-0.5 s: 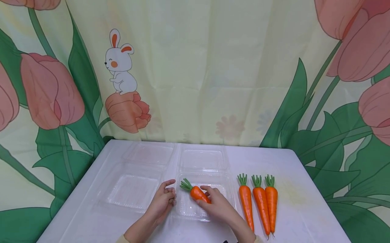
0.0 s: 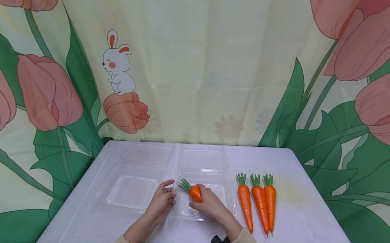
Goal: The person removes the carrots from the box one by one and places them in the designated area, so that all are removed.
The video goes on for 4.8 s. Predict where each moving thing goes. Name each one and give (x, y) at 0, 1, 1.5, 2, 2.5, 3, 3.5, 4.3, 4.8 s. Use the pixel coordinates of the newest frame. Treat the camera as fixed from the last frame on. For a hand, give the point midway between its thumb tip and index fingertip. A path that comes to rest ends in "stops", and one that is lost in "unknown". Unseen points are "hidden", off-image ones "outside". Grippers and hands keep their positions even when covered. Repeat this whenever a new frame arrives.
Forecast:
orange toy carrot: (201, 198) (202, 189) (210, 186) (214, 184) (225, 183) (237, 184) (251, 183) (270, 191) (283, 196)
right hand: (195, 196) (198, 185) (208, 176) (214, 173) (225, 173) (239, 173) (254, 172) (275, 179) (288, 185)

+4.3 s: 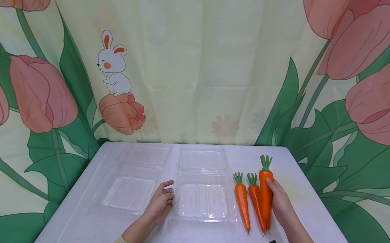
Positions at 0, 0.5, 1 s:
orange toy carrot: (266, 188) (278, 194) (281, 201)
right hand: (270, 177) (283, 182) (285, 189)

